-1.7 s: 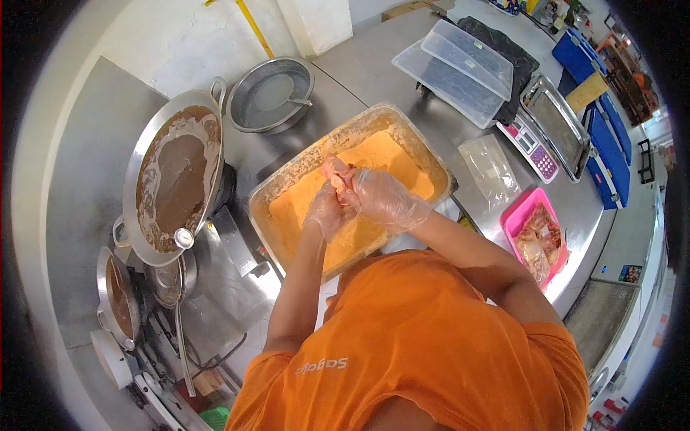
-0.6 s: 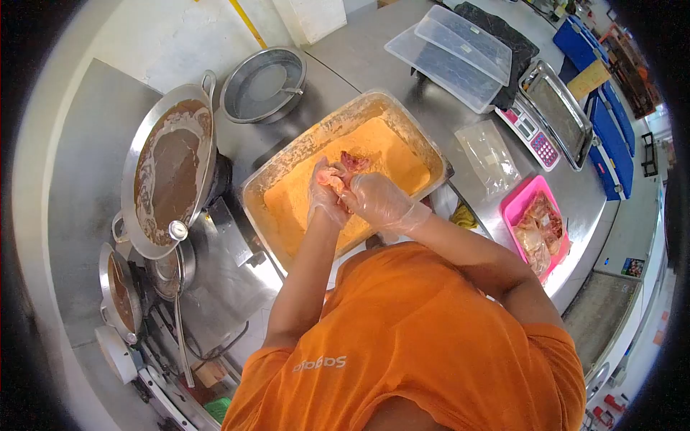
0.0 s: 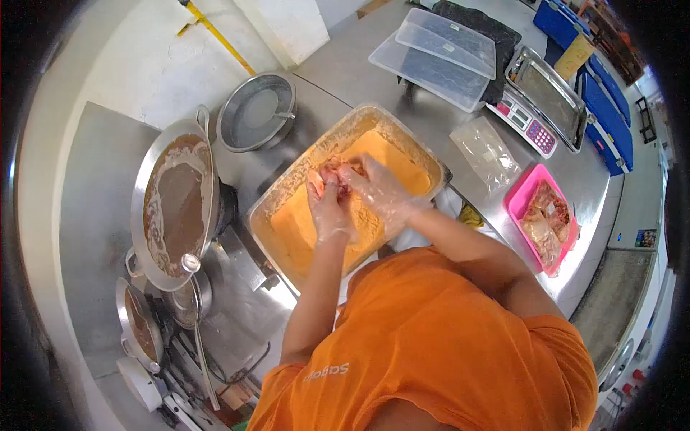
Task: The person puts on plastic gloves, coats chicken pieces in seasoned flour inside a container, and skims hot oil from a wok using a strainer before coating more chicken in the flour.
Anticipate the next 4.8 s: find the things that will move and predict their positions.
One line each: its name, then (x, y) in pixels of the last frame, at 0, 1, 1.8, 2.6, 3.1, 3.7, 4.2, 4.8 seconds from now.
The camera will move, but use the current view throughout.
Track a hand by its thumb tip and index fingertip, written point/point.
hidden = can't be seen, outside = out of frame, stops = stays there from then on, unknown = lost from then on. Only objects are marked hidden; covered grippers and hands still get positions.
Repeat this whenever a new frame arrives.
raw chicken piece: (333, 177) (351, 187) (350, 202) (351, 180) (351, 180) (351, 180) (351, 180) hidden
raw chicken piece: hidden hidden hidden hidden hidden (552, 178) (371, 158) (338, 166)
left hand: (332, 174)/(321, 167) (336, 166)/(356, 171) (336, 174)/(354, 174) (358, 138)/(355, 147) (524, 116)/(544, 117) (503, 126)/(510, 127) (362, 166)/(367, 152) (329, 165)/(341, 166)
right hand: (346, 169)/(353, 167) (344, 152)/(351, 172) (333, 159)/(341, 182) (562, 206)/(566, 205) (555, 214)/(560, 205) (553, 185)/(556, 169) (371, 168)/(384, 157) (336, 177)/(355, 173)

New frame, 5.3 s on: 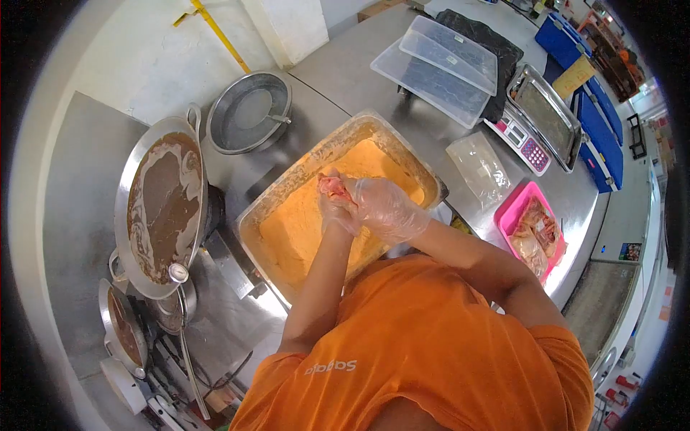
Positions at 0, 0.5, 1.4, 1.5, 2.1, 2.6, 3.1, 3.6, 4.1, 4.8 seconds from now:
raw chicken piece: (335, 189) (327, 172) (357, 179) (355, 168) (367, 146) (357, 164) (392, 163) (377, 172) (350, 177) (357, 174)
left hand: (325, 172)/(335, 180) (311, 159)/(333, 162) (353, 165)/(345, 162) (332, 144)/(338, 152) (359, 139)/(355, 124) (352, 151)/(353, 148) (390, 140)/(373, 144) (367, 159)/(357, 162) (339, 166)/(337, 167) (337, 162)/(351, 164)
right hand: (340, 202)/(350, 195) (323, 173)/(337, 176) (351, 151)/(350, 171) (359, 136)/(358, 153) (359, 136)/(365, 145) (357, 153)/(363, 156) (398, 190)/(396, 185) (394, 190)/(391, 187) (365, 189)/(368, 197) (402, 180)/(399, 182)

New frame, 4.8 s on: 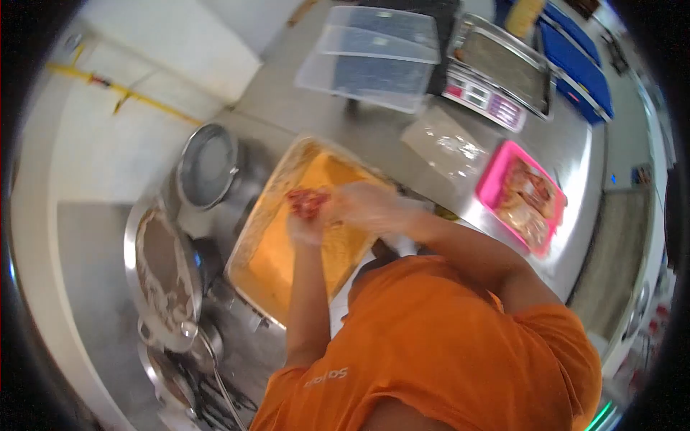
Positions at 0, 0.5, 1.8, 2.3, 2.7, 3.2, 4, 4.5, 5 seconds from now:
raw chicken piece: hidden hidden (527, 190) (539, 182) (363, 176) (322, 211) (298, 202) (298, 202) hidden
raw chicken piece: hidden hidden hidden hidden hidden hidden hidden (526, 176) (546, 176)
left hand: (285, 198)/(297, 196) (308, 200)/(301, 190) (427, 178)/(480, 132) (424, 179)/(452, 147) (345, 186)/(357, 192) (260, 226)/(275, 230) (293, 194)/(279, 193) (331, 170)/(317, 175) (370, 182)/(361, 184)
right hand: (328, 212)/(333, 210) (524, 193)/(529, 181) (534, 193)/(533, 180) (548, 176)/(549, 170) (362, 201)/(367, 185) (276, 206)/(285, 227) (484, 150)/(485, 149) (529, 186)/(531, 184) (541, 186)/(541, 173)

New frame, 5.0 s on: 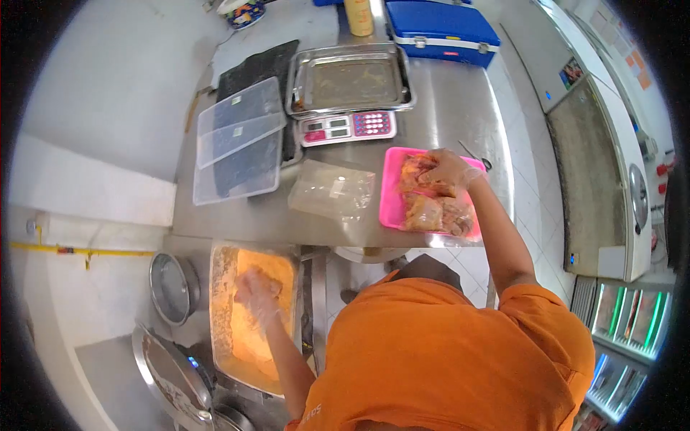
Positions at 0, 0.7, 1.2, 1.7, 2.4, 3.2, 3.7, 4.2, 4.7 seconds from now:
raw chicken piece: (427, 167) (217, 305) (215, 325) (187, 407) (240, 314) hidden hidden hidden hidden
raw chicken piece: hidden hidden hidden hidden hidden (418, 177) (430, 171) (258, 281) (245, 315)
left hand: (256, 270)/(255, 272) (201, 298)/(210, 293) (198, 323)/(204, 320) (200, 379)/(206, 376) (219, 316)/(226, 314) (231, 258)/(231, 263) (244, 275)/(250, 279) (217, 284)/(227, 283) (203, 334)/(216, 334)
right hand: (422, 181)/(422, 166) (221, 315)/(225, 312) (192, 317)/(205, 328) (130, 414)/(155, 426) (228, 302)/(238, 296) (406, 175)/(417, 167) (431, 171)/(431, 160) (238, 300)/(239, 291) (201, 330)/(213, 323)

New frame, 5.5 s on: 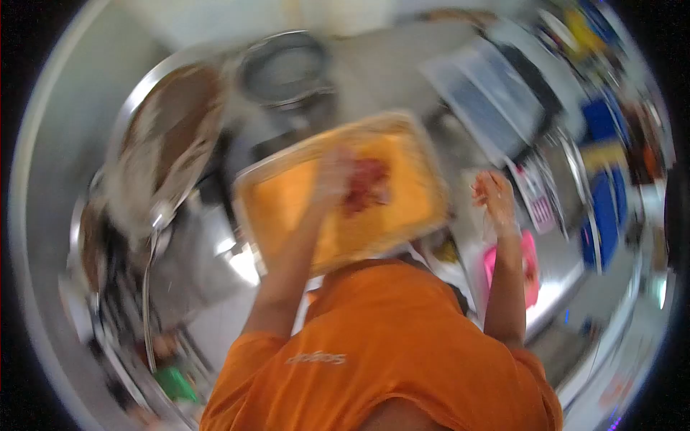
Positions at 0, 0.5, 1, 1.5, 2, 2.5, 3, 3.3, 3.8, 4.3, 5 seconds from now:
raw chicken piece: hidden (512, 259) (514, 267) (529, 267) (380, 169) (325, 163) (335, 181) (345, 176) (345, 176) hidden hidden
raw chicken piece: hidden hidden hidden hidden hidden hidden hidden hidden hidden (507, 249) (491, 208)
left hand: (349, 154)/(353, 163) (408, 138)/(385, 124) (428, 168)/(406, 155) (422, 184)/(414, 181) (414, 173)/(412, 171) (327, 149)/(333, 162) (324, 172)/(325, 175) (331, 154)/(339, 160) (352, 142)/(341, 146) (426, 170)/(409, 168) (487, 189)/(475, 186)
right hand: (484, 172)/(479, 181) (521, 270)/(524, 269) (523, 278)/(529, 275) (535, 279)/(537, 270) (425, 206)/(427, 200) (340, 177)/(339, 178) (334, 152)/(322, 179) (378, 160)/(378, 161) (527, 270)/(528, 267) (509, 250)/(510, 254) (504, 230)/(498, 213)

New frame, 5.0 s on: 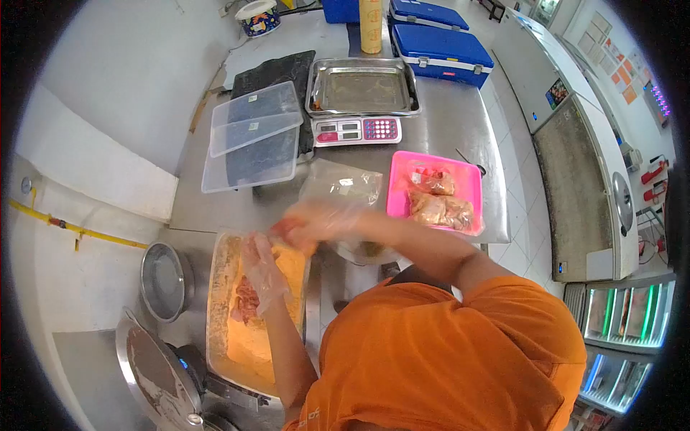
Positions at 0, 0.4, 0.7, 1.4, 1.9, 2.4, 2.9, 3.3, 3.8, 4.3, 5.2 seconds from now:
raw chicken piece: (287, 230) (226, 306) (230, 319) (254, 304) (254, 304) (254, 304) hidden hidden hidden hidden hidden
raw chicken piece: hidden hidden hidden (429, 173) (441, 177) (431, 159) (252, 271) (258, 296) stops
clear plastic chicken bag: (431, 179) (431, 179) (431, 179) (431, 179) (425, 181) (416, 187) (426, 181) stops
left hand: (255, 238)/(259, 239) (193, 303)/(209, 301) (192, 321)/(208, 318) (220, 288)/(216, 291) (209, 302)/(208, 301) (232, 282)/(234, 285) (213, 278)/(231, 279) (201, 321)/(218, 320) (223, 291)/(226, 299) (235, 274)/(228, 283) (241, 294)/(232, 301)
right hand: (296, 238)/(290, 229) (202, 291)/(208, 308) (203, 313)/(215, 325) (421, 177)/(429, 176) (435, 175)/(438, 169) (424, 169)/(423, 158) (224, 279)/(237, 277) (205, 305)/(221, 322) (317, 177)/(239, 225) (468, 140)/(376, 135) (430, 183)/(431, 175)

